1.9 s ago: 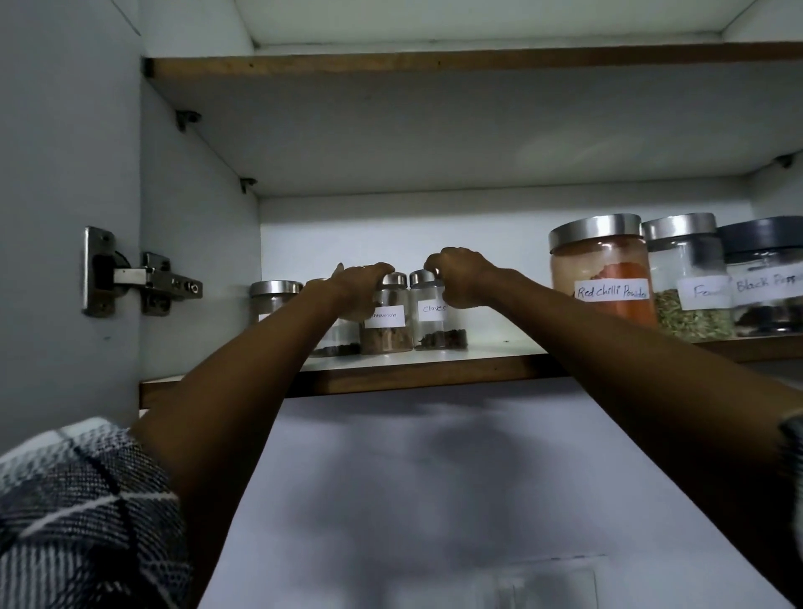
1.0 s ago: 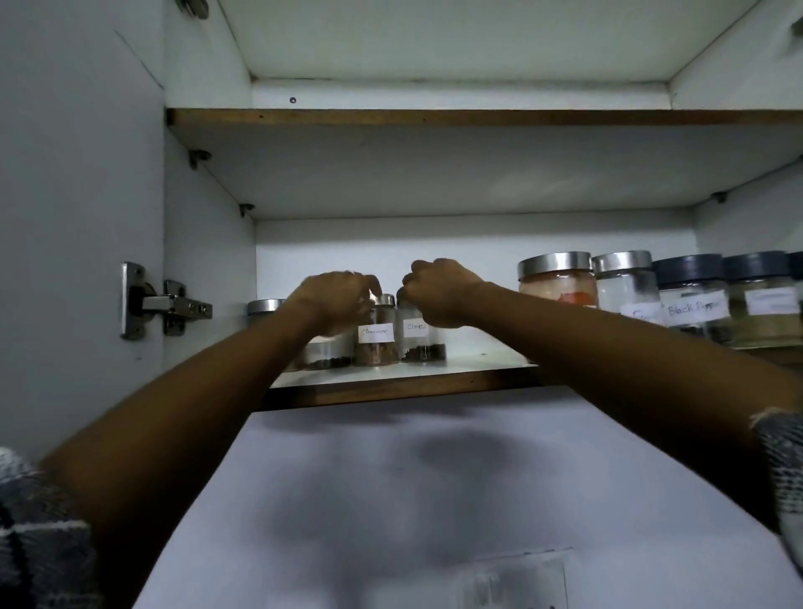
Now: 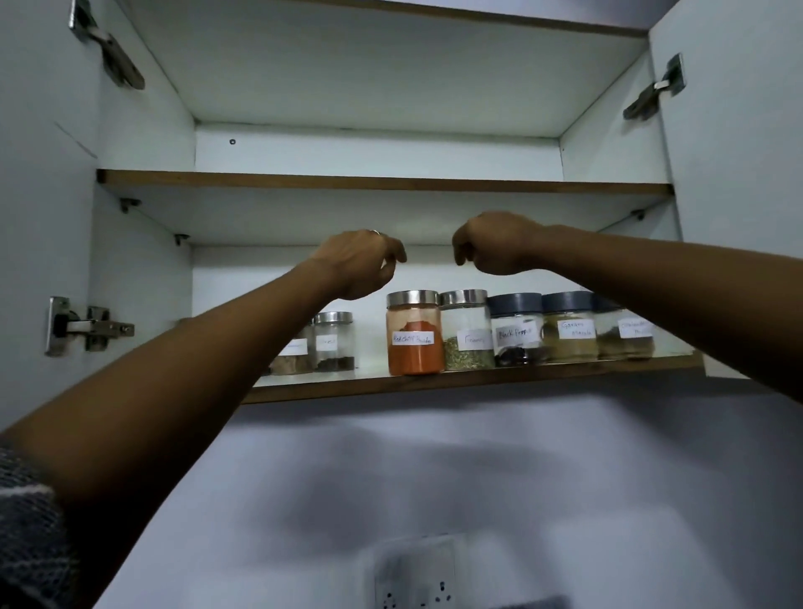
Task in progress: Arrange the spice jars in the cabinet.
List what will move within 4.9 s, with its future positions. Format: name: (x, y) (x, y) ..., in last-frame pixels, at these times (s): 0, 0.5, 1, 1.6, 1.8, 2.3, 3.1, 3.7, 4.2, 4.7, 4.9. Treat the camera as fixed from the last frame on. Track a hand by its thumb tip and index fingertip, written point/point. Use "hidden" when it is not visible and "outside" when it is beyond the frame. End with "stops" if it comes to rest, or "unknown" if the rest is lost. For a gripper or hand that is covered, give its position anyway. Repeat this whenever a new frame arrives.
red chilli powder jar: (414, 333) (415, 333) (413, 333) (377, 335) (371, 337) (368, 340) (373, 343) (380, 338) stops
fennel jar with steel lid: (465, 330) (467, 330) (466, 331) (428, 333) (419, 334) (409, 338) (410, 339) (419, 335) stops
left hand: (394, 255)/(405, 252) (430, 290)/(433, 281) (428, 293)/(433, 284) (374, 302)/(388, 290) (370, 306)/(381, 294) (365, 315)/(379, 305) (378, 328)/(383, 305) (386, 333)/(384, 345) (474, 300)/(469, 313) (540, 297)/(535, 289) (532, 304)/(528, 296)
right hand: (477, 249)/(458, 257) (491, 302)/(464, 284) (493, 306)/(463, 290) (460, 310)/(430, 296) (446, 313)/(420, 300) (423, 327)/(410, 308) (420, 332)/(407, 314) (424, 334)/(410, 338) (515, 308)/(497, 312) (580, 311)/(561, 303) (583, 313)/(555, 287)

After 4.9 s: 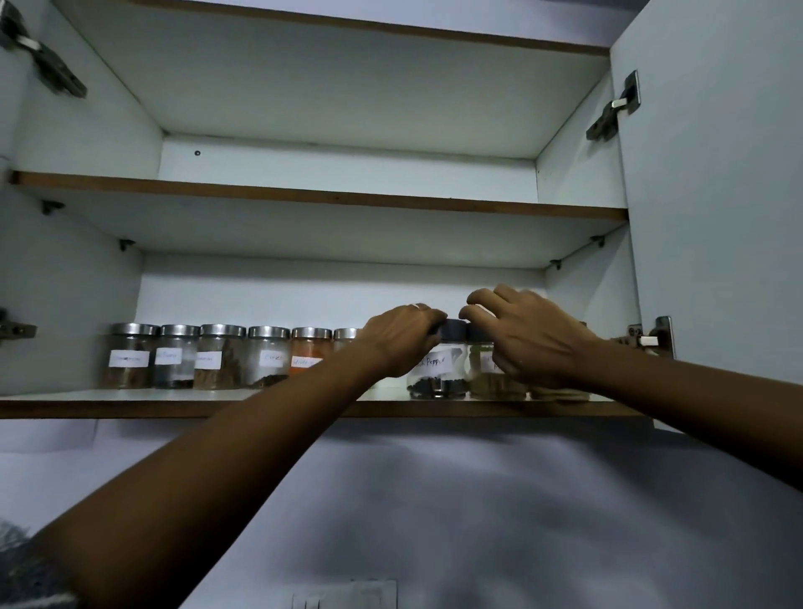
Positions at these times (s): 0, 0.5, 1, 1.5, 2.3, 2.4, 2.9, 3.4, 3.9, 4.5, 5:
black pepper jar with dark lid: (438, 359) (437, 357) (407, 357) (396, 359) (397, 360) (397, 361) (393, 355) stops
garam masala jar with dark lid: (496, 368) (491, 356) (463, 357) (445, 358) stops
coriander powder jar with dark lid: (562, 385) (562, 385) (562, 385) (562, 385) (562, 385) (562, 385) (562, 385) (562, 385) (562, 360) (546, 360) (510, 361)
left hand: (439, 329)/(444, 319) (439, 325)/(444, 308) (407, 326)/(420, 315) (381, 335)/(405, 325) (379, 356)/(404, 322) (378, 358)/(403, 322) (410, 340)/(412, 336) (502, 309)/(503, 309) (555, 332)/(558, 290) (529, 341)/(537, 310) (485, 349)/(503, 320)
right hand: (490, 342)/(465, 311) (493, 361)/(484, 312) (486, 355)/(465, 320) (464, 361)/(442, 319) (444, 366)/(433, 341) (445, 369)/(432, 337) (442, 358)/(429, 358) (531, 319)/(522, 313) (603, 357)/(574, 293) (581, 362)/(550, 316) (532, 360)/(513, 329)

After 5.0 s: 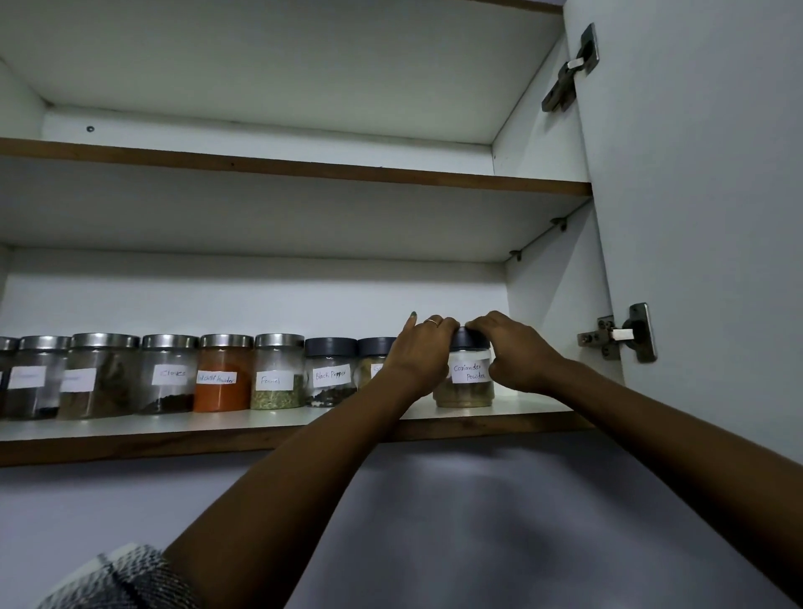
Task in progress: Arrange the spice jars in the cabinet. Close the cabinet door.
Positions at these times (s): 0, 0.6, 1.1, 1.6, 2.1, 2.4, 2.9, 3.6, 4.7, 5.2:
coriander powder jar with dark lid: (464, 368) (439, 370) (437, 371) (428, 373) stops
wooden cabinet door with small white mark: (696, 207) (696, 207) (696, 207) (696, 207) (696, 207) (696, 207) (696, 207) (696, 207) outside outside
left hand: (433, 354)/(454, 319) (415, 355)/(435, 333) (410, 363)/(427, 328) (429, 357)/(434, 344) (381, 350)/(392, 336) (349, 347)/(363, 336) (297, 395)/(326, 374) unknown
right hand: (489, 366)/(466, 328) (461, 365)/(444, 341) (458, 377)/(439, 340) (448, 351)/(441, 344) (427, 378)/(407, 360) (400, 380)/(367, 362) (381, 435)/(357, 422) unknown

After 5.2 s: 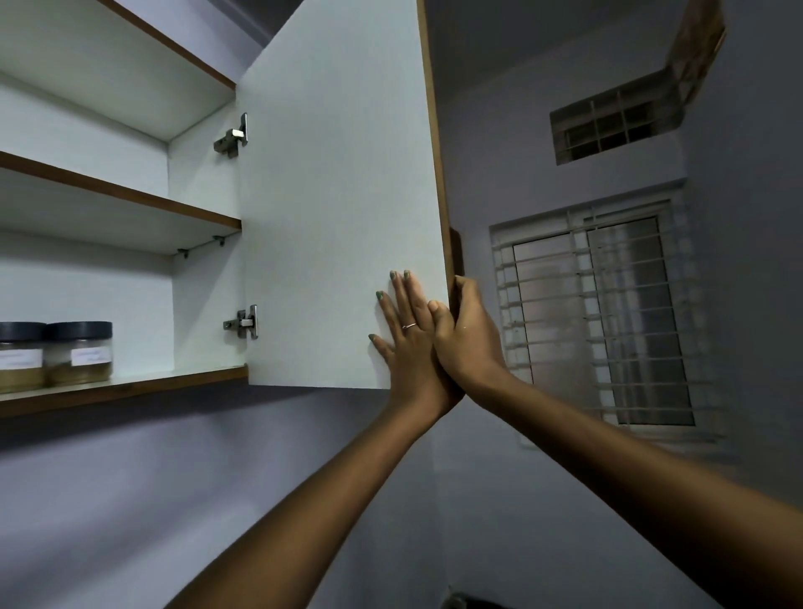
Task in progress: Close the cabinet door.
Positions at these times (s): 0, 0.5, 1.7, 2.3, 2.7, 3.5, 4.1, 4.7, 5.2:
wooden cabinet door with small white mark: (341, 201) (280, 185) (80, 188) (69, 199) (54, 212) (23, 191) stops
right hand: (435, 298)/(443, 276) (263, 296)/(292, 285) outside outside outside outside unknown

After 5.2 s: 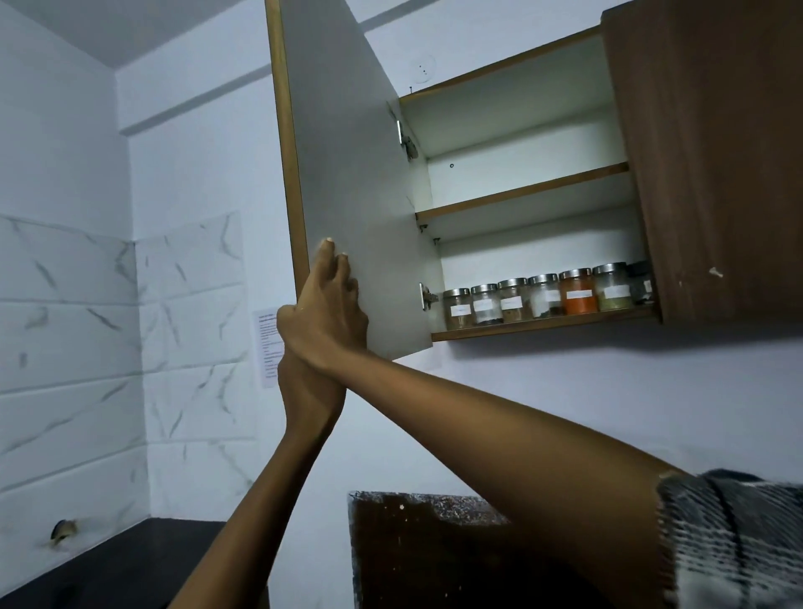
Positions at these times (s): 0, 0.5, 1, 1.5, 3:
plain wooden cabinet door: (351, 182) (437, 175) (504, 183) (502, 203) (485, 213)
left hand: (328, 351)/(324, 334) (510, 315)/(470, 282) (661, 309)/(602, 265) (687, 313)/(636, 271) (668, 316)/(639, 282)
right hand: (298, 308)/(330, 239) (467, 271)/(486, 206) (625, 269)/(635, 223) (655, 286)/(665, 243) (657, 303)/(681, 271)

